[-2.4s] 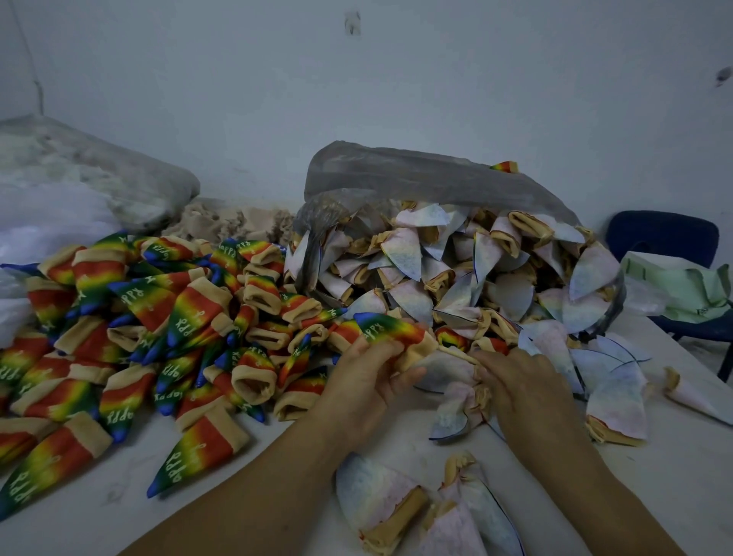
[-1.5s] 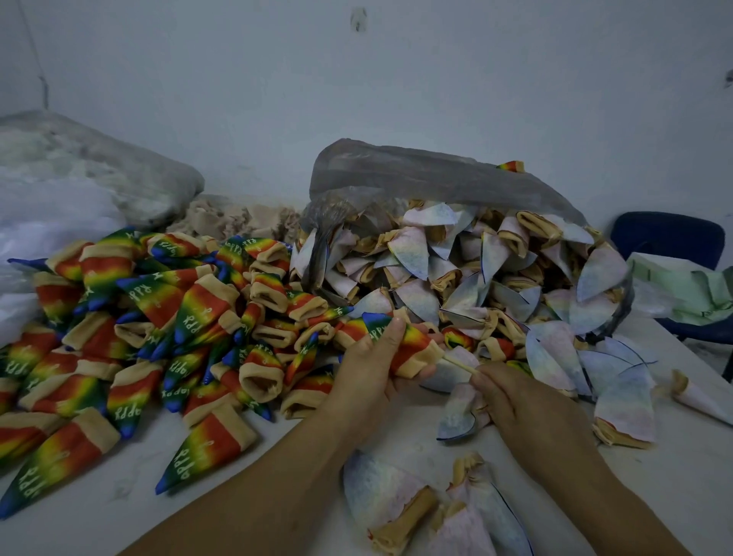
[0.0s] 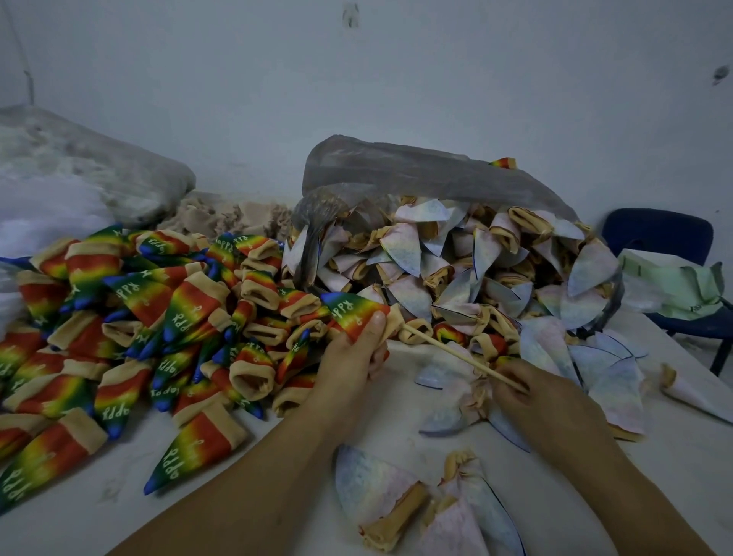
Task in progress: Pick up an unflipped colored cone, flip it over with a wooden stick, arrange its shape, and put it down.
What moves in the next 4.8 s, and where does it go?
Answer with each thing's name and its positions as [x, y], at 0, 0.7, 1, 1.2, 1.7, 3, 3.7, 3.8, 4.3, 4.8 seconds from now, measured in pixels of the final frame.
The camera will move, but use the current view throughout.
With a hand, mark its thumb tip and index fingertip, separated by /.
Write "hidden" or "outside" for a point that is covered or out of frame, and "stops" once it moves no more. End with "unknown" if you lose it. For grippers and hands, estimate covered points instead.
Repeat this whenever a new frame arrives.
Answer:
wooden stick: [464, 358] [455, 300] [464, 292] [482, 287] [546, 282] [497, 300] [524, 290] [514, 290] [471, 289] [493, 288]
rainbow fabric cone: [361, 315] [437, 346] [437, 356] [462, 392] [478, 372] [245, 252] stops
rainbow fabric cone: [371, 295] [371, 295] [371, 295] [371, 295] [371, 295] [374, 298] [480, 342] [472, 343] [452, 352] [450, 353]
left hand: [382, 314]/[387, 332] [446, 347]/[447, 380] [441, 340]/[457, 365] [471, 379]/[471, 393] [473, 362]/[470, 400] [377, 290]/[374, 288] [468, 345]/[480, 354] [465, 345]/[472, 340] [438, 347]/[454, 345] [433, 340]/[448, 350]
right hand: [492, 378]/[498, 390] [458, 361]/[445, 370] [465, 353]/[439, 358] [470, 349]/[449, 342] [491, 334]/[470, 335] [499, 355]/[469, 375] [492, 340]/[465, 339] [483, 345]/[463, 341] [462, 349]/[459, 364] [471, 346]/[459, 356]

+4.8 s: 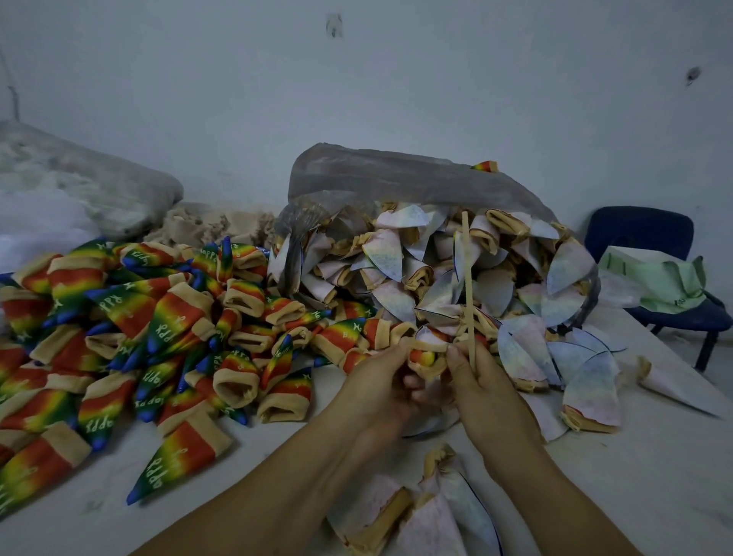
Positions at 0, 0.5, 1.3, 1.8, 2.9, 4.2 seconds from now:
wooden stick: [468, 289] [460, 289] [477, 298] [481, 302] [480, 295] [478, 289]
left hand: [412, 341]/[427, 351] [417, 335]/[422, 329] [412, 337]/[433, 340] [422, 344]/[436, 343] [408, 340]/[426, 336] [403, 338]/[420, 339]
right hand: [449, 346]/[439, 356] [444, 345]/[434, 352] [452, 343]/[439, 344] [445, 346]/[441, 346] [431, 355]/[434, 337] [449, 346]/[445, 356]

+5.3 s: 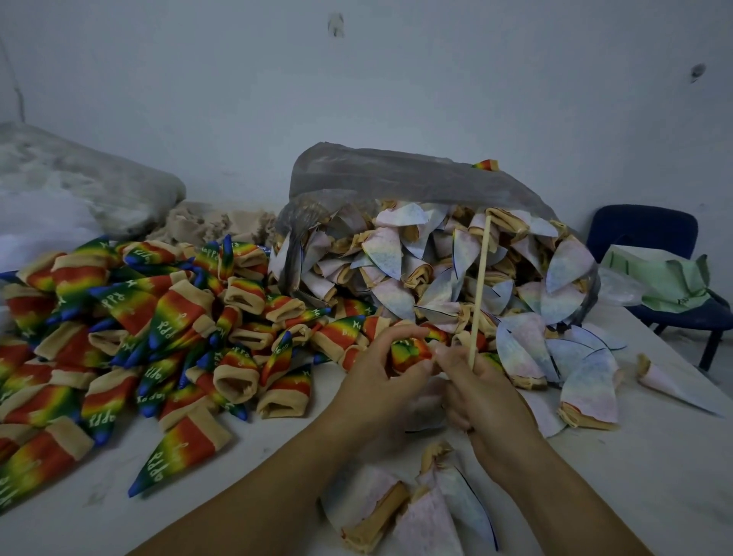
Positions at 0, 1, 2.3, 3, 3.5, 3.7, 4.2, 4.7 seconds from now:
wooden stick: [480, 290] [467, 296] [392, 362] [393, 365] [396, 373] [396, 371] [413, 368] [419, 363]
rainbow fabric cone: [410, 353] [404, 356] [344, 339] [343, 339] [349, 332] [348, 333] [355, 338] [366, 329]
left hand: [430, 357]/[430, 331] [442, 356]/[433, 337] [340, 303]/[363, 326] [373, 321]/[376, 339] [378, 326]/[395, 348] [378, 325]/[398, 355] [386, 322]/[393, 344] [371, 306]/[380, 324]
right hand: [438, 342]/[431, 358] [435, 344]/[424, 362] [421, 374]/[444, 400] [407, 374]/[437, 404] [399, 383]/[403, 402] [402, 380]/[409, 404] [427, 380]/[436, 399] [433, 375]/[441, 397]

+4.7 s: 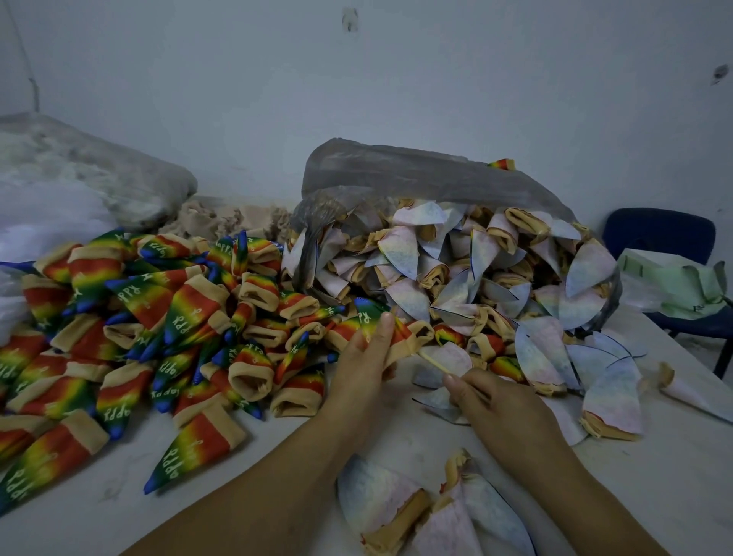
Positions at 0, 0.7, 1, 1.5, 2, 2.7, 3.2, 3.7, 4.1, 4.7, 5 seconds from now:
wooden stick: [438, 366] [432, 363] [437, 364] [436, 358] [447, 359] [440, 350] [433, 342] [438, 345] [431, 347] [431, 347] [431, 335]
rainbow fabric cone: [384, 329] [387, 327] [385, 331] [370, 330] [380, 331] [378, 326] [372, 322] [371, 323] [363, 325] [352, 329] [355, 327]
left hand: [390, 307]/[396, 325] [402, 314]/[409, 356] [398, 312]/[396, 318] [384, 311]/[392, 335] [394, 316]/[399, 363] [375, 310]/[403, 342] [374, 311]/[398, 312] [382, 320]/[396, 319] [376, 318]/[396, 320] [371, 318]/[388, 313] [371, 315]/[390, 314]
right hand: [453, 379]/[459, 401] [439, 373]/[444, 401] [447, 373]/[451, 401] [460, 379]/[466, 401] [465, 370]/[468, 394] [467, 371]/[469, 397] [460, 364]/[463, 400] [468, 368]/[465, 397] [464, 370]/[463, 392] [475, 374]/[483, 398] [466, 364]/[474, 394]

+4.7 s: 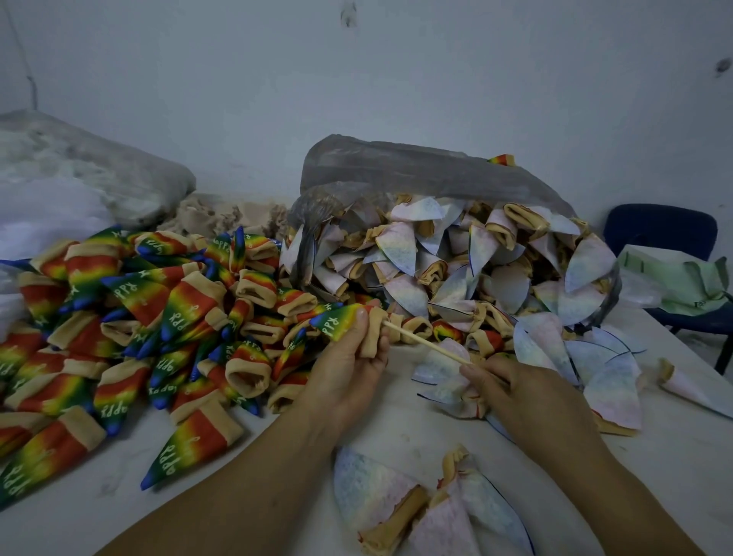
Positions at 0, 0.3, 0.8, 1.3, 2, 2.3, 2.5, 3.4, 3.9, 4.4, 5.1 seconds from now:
wooden stick: [428, 343] [428, 331] [435, 345] [443, 346] [423, 360] [435, 357] [429, 349] [455, 305] [499, 285] [457, 300] [472, 302]
rainbow fabric cone: [349, 326] [352, 323] [357, 328] [361, 323] [376, 325] [380, 330] [358, 323] [449, 354] [460, 350] [438, 328] [440, 333]
left hand: [368, 314]/[386, 309] [368, 311]/[387, 310] [382, 316]/[401, 319] [384, 311]/[387, 345] [397, 313]/[430, 347] [397, 317]/[414, 361] [364, 307]/[397, 350] [471, 367]/[470, 384] [453, 352]/[463, 373] [427, 336]/[441, 358] [443, 353]/[445, 376]
right hand: [472, 369]/[481, 394] [463, 359]/[472, 390] [475, 367]/[491, 395] [464, 362]/[482, 386] [434, 370]/[434, 385] [446, 365]/[458, 387] [454, 366]/[466, 388] [466, 346]/[452, 365] [483, 331]/[455, 335] [455, 342]/[440, 359] [459, 350]/[447, 368]

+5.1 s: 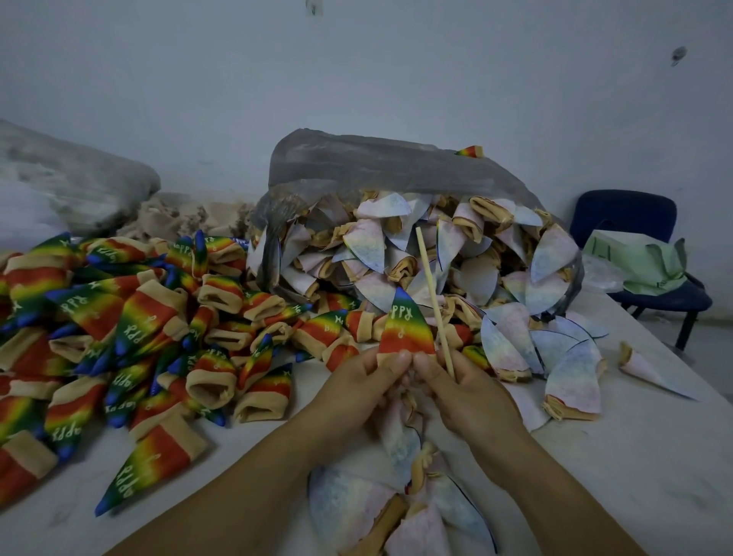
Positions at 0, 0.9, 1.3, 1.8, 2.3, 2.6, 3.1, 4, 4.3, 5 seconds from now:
wooden stick: [435, 300] [470, 289] [471, 286] [494, 289] [425, 293] [431, 285] [425, 286] [425, 291] [463, 281] [424, 287]
rainbow fabric cone: [405, 332] [248, 323] stops
pale inside-out fabric cone: hidden [429, 362] [405, 328] [432, 343] [404, 351] [414, 347] [408, 343] [403, 341] [408, 340] [405, 346]
left hand: [408, 353]/[412, 375] [440, 372]/[428, 367] [394, 326]/[405, 319] [419, 354]/[430, 334] [396, 338]/[405, 317] [419, 344]/[432, 325] [392, 331]/[405, 336] [386, 325]/[408, 326] [392, 330]/[408, 332] [401, 335]/[415, 342]
right hand: [423, 349]/[413, 367] [472, 339]/[453, 368] [474, 336]/[446, 363] [451, 334]/[433, 349] [415, 346]/[409, 358] [429, 338]/[423, 348] [422, 339]/[416, 356] [413, 342]/[408, 353] [423, 334]/[413, 337] [415, 341]/[413, 349]

